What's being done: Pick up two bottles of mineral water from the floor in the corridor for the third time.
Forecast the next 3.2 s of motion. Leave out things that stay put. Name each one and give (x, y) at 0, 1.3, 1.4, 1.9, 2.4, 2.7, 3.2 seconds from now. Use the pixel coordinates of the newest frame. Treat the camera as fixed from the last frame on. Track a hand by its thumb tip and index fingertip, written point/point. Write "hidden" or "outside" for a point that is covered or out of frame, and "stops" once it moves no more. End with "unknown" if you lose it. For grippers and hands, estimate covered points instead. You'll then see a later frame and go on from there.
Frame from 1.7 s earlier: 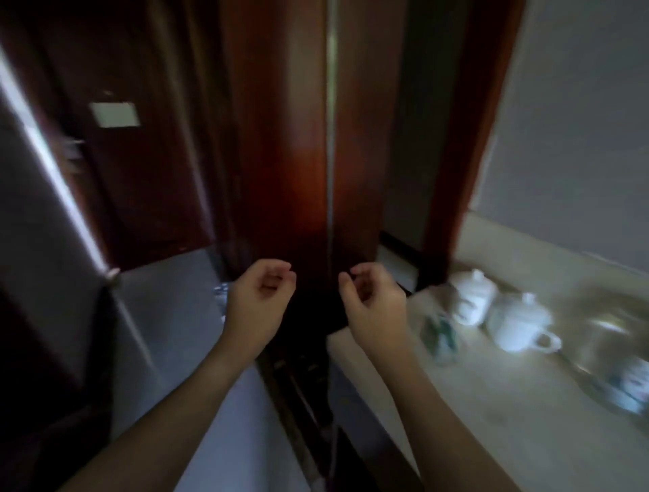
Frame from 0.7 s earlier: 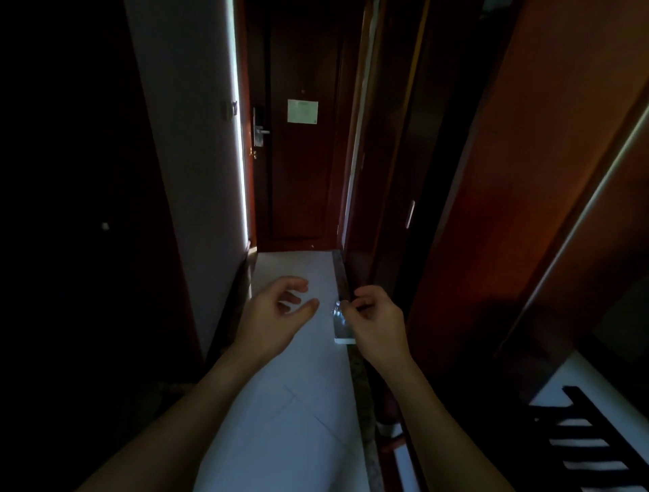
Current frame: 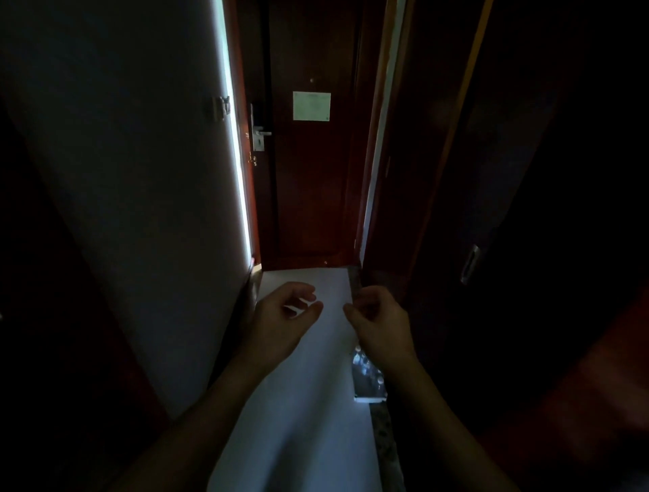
clear water bottle with white cap: hidden hidden hidden (359, 325) (356, 354) (357, 349) (364, 294)
clear water bottle with white cap: hidden hidden hidden (366, 333) (365, 360) (365, 358) (376, 304)
left hand: (317, 304)/(315, 290) (369, 245)/(369, 237) (369, 256)/(368, 249) (355, 326)/(355, 321) (356, 359)/(359, 351) (358, 354)/(359, 347) (365, 300)/(366, 293)
right hand: (345, 305)/(357, 291) (376, 250)/(384, 252) (377, 263)/(384, 265) (362, 338)/(371, 339) (359, 361)/(370, 356) (358, 355)/(369, 354) (368, 302)/(376, 302)

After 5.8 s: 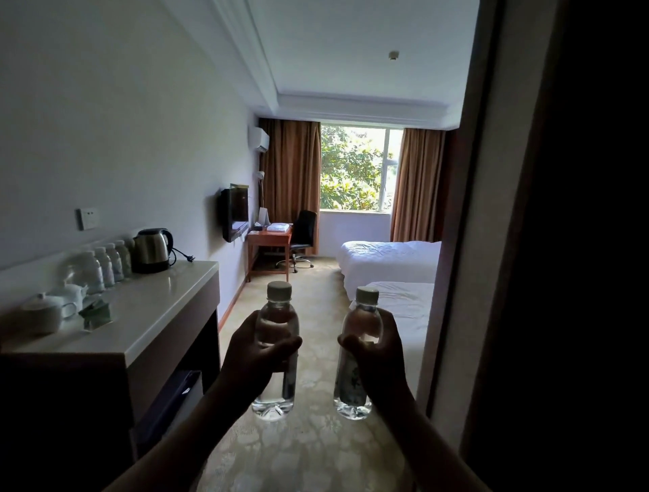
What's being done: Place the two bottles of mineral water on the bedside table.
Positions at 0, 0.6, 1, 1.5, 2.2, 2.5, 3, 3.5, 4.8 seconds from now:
clear water bottle with white cap: (276, 351) (270, 259) (301, 244) (306, 226) (313, 214) (315, 210) (310, 206) (317, 202) (370, 204)
clear water bottle with white cap: (358, 353) (305, 256) (327, 240) (325, 226) (325, 216) (326, 211) (320, 206) (324, 203) (375, 207)
left hand: (305, 342)/(290, 316) (282, 252)/(277, 245) (310, 238)/(307, 234) (311, 222)/(309, 218) (318, 211)/(316, 210) (319, 207)/(317, 206) (314, 203)/(312, 202) (320, 200)/(319, 200) (371, 203)/(375, 203)
right hand: (336, 337)/(357, 311) (299, 250)/(311, 243) (320, 239)/(327, 232) (320, 223)/(326, 219) (322, 214)/(326, 210) (322, 209)/(327, 206) (317, 205)/(320, 203) (322, 202)/(325, 201) (376, 206)/(379, 203)

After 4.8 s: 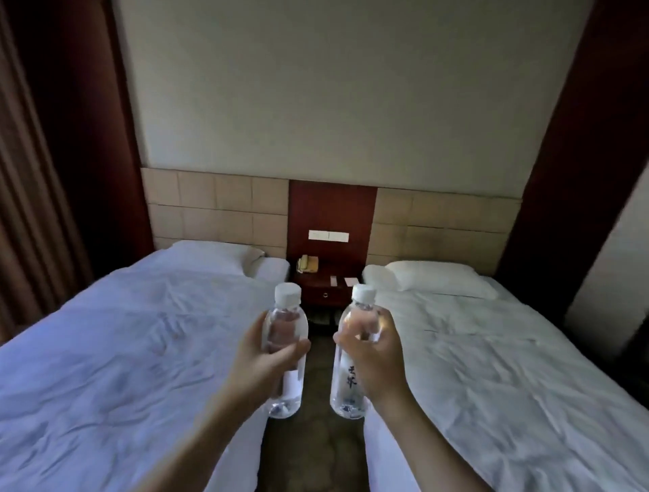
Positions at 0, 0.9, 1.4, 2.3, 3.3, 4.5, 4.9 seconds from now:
clear water bottle with white cap: (285, 351) (323, 218) (322, 192) (324, 200) (330, 252) (331, 261) (331, 259)
clear water bottle with white cap: (355, 352) (350, 229) (344, 202) (338, 205) (341, 256) (341, 262) (341, 262)
left hand: (309, 343)/(298, 319) (332, 215)/(329, 210) (328, 190)/(327, 186) (329, 200)/(326, 197) (334, 255)/(330, 250) (332, 265)/(329, 261) (334, 262)/(330, 258)
right hand: (336, 333)/(354, 309) (341, 222)/(349, 217) (338, 197)/(346, 190) (335, 203)/(339, 201) (337, 256)/(342, 253) (336, 265)/(340, 263) (336, 265)/(340, 262)

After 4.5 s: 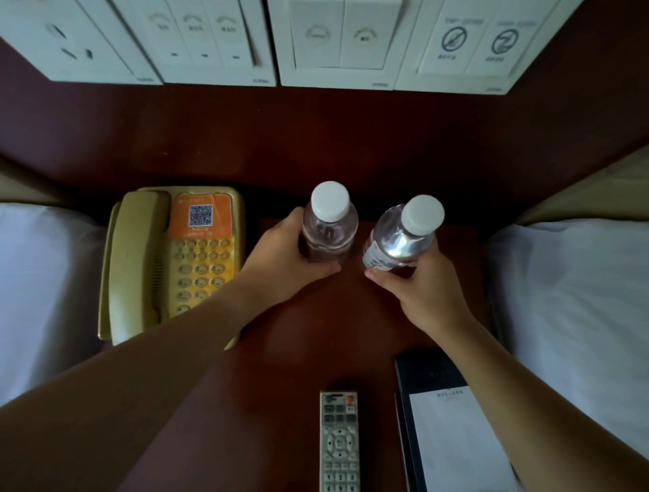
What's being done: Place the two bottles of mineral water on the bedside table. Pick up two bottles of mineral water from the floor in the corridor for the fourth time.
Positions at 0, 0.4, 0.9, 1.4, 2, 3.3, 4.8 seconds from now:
clear water bottle with white cap: (330, 225) (330, 222) (342, 216) (340, 211) (343, 211) hidden hidden
clear water bottle with white cap: (401, 236) (400, 232) (399, 221) (394, 215) (398, 216) hidden hidden
left hand: (339, 267)/(320, 216) (349, 262)/(323, 208) (355, 264)/(341, 211) (347, 261)/(340, 218) (354, 262)/(340, 209) unknown
right hand: (366, 274)/(390, 232) (363, 270)/(389, 226) (364, 262)/(381, 219) (376, 263)/(372, 219) (369, 266)/(377, 207) unknown

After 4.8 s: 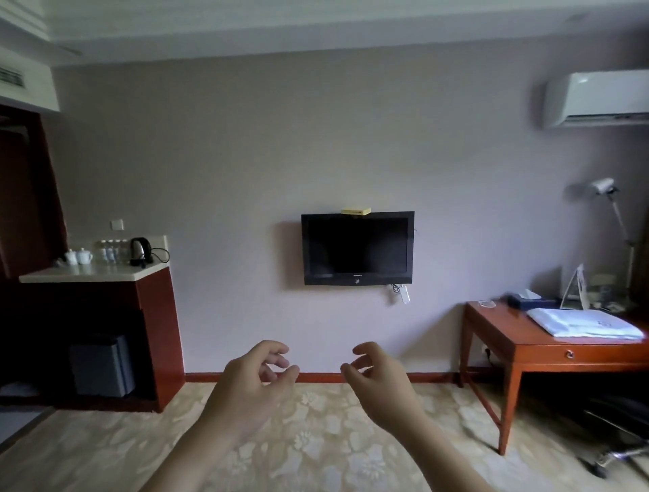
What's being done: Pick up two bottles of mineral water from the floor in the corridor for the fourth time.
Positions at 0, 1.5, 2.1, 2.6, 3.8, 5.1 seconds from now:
left hand: (295, 368)/(291, 355) (138, 273)/(135, 271) (77, 264)/(72, 262) outside outside outside
right hand: (344, 362)/(349, 351) (154, 268)/(152, 264) (87, 263)/(86, 260) (15, 265)/(13, 263) outside outside

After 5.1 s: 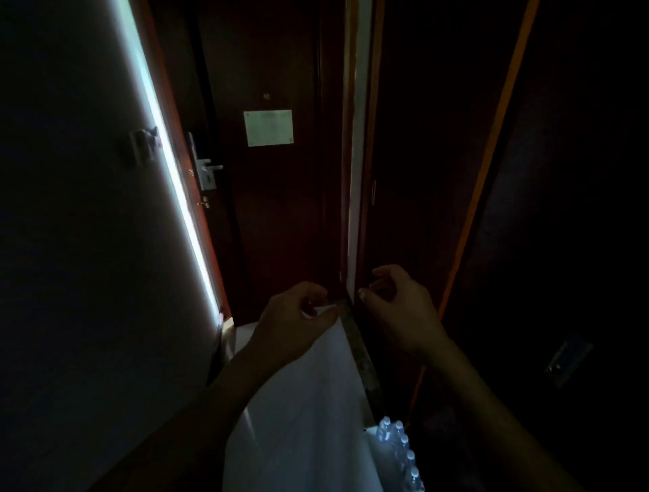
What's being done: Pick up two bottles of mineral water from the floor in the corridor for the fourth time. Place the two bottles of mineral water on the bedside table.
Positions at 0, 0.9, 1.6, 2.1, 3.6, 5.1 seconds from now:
clear water bottle with white cap: hidden (389, 347) (385, 427) (387, 403) (582, 238) hidden
clear water bottle with white cap: hidden (404, 363) (413, 474) (415, 458) (645, 292) hidden
left hand: (336, 311)/(330, 295) (387, 348)/(386, 345) (385, 437)/(387, 426) (390, 412)/(388, 404) (598, 224)/(645, 228) unknown
right hand: (360, 289)/(370, 270) (408, 352)/(414, 352) (404, 468)/(418, 467) (406, 450)/(424, 458) outside unknown

